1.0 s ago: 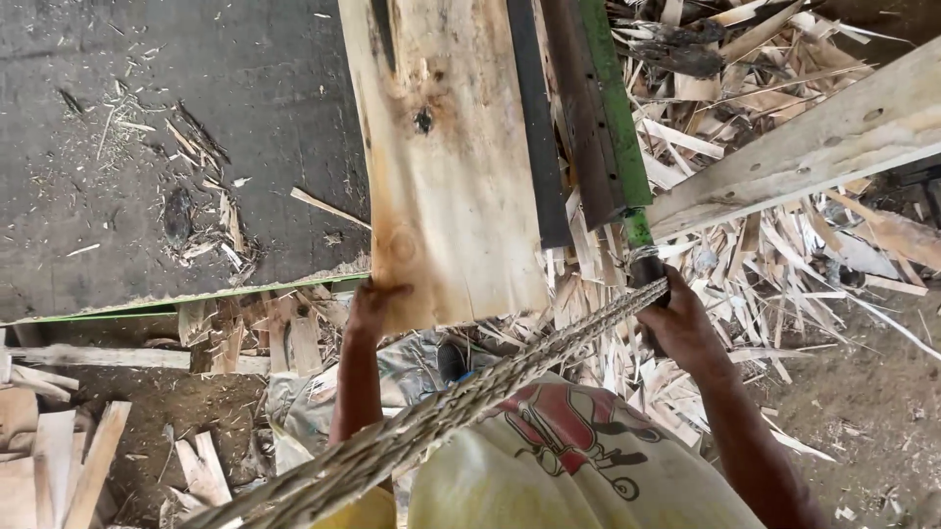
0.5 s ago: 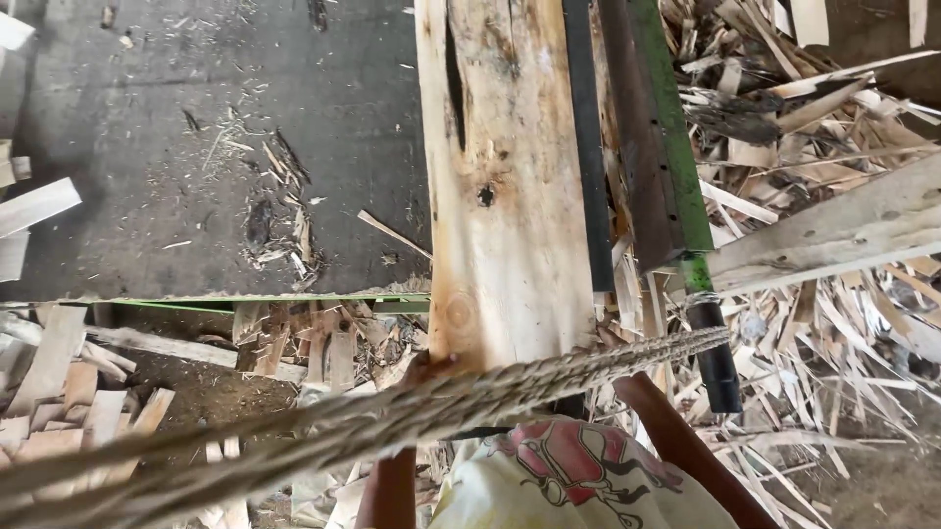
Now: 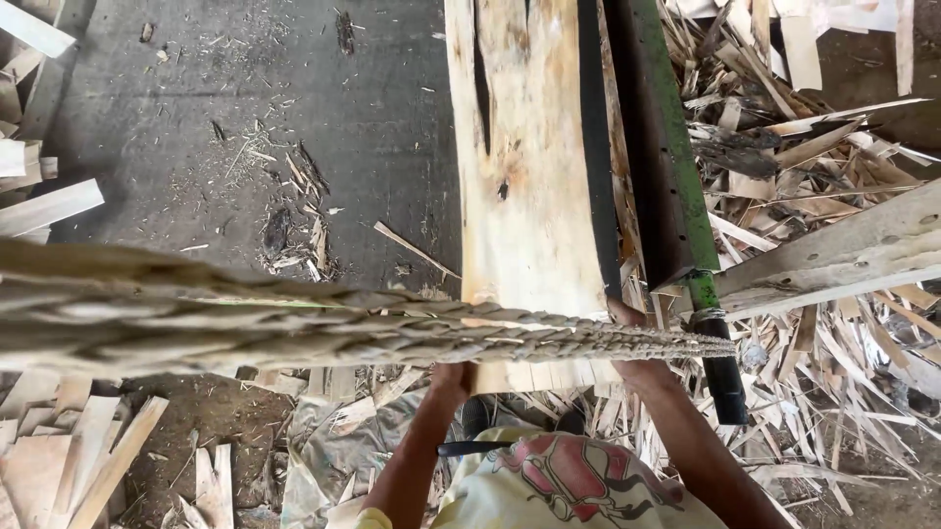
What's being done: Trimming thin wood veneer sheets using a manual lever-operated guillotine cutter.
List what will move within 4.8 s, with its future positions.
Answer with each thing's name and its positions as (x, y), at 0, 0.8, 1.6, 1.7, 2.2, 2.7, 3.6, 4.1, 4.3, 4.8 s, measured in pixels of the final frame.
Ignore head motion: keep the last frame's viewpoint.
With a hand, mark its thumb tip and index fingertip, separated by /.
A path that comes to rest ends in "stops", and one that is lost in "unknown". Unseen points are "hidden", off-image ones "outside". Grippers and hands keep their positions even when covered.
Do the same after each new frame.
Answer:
thin wood veneer sheet with a dark knot: (529, 191) (481, 193) (446, 191) (458, 192) (534, 221) (540, 223) (566, 232) (561, 220) (563, 209) (558, 187)
green guillotine blade lever with black handle: (679, 198) (679, 198) (679, 198) (679, 198) (679, 198) (679, 198) (686, 195) (677, 197) (661, 206) (664, 203)
left hand: (472, 331)/(487, 336) (445, 316)/(461, 317) (403, 325)/(413, 317) (421, 328)/(426, 319) (456, 351)/(467, 334) (496, 363)/(498, 352) (523, 366)/(517, 343) (529, 337)/(521, 316) (532, 336)/(518, 313) (533, 286)/(517, 267)
right hand: (596, 321)/(605, 321) (574, 315)/(575, 316) (552, 310)/(550, 306) (559, 312)/(557, 309) (631, 392)/(617, 393) (718, 363)/(684, 354) (701, 374)/(701, 342) (690, 379)/(697, 342) (665, 378)/(682, 345) (672, 373)/(690, 342)

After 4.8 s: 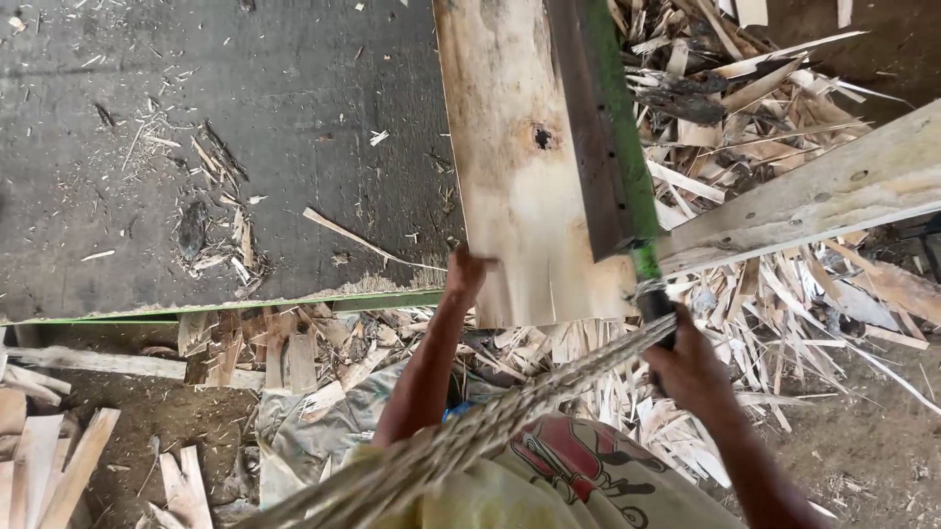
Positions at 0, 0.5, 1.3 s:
thin wood veneer sheet with a dark knot: (515, 154) (512, 146) (494, 165)
green guillotine blade lever with black handle: (622, 169) (622, 172) (608, 187)
left hand: (494, 260)/(478, 241) (486, 232)/(483, 228) (476, 244)/(473, 232)

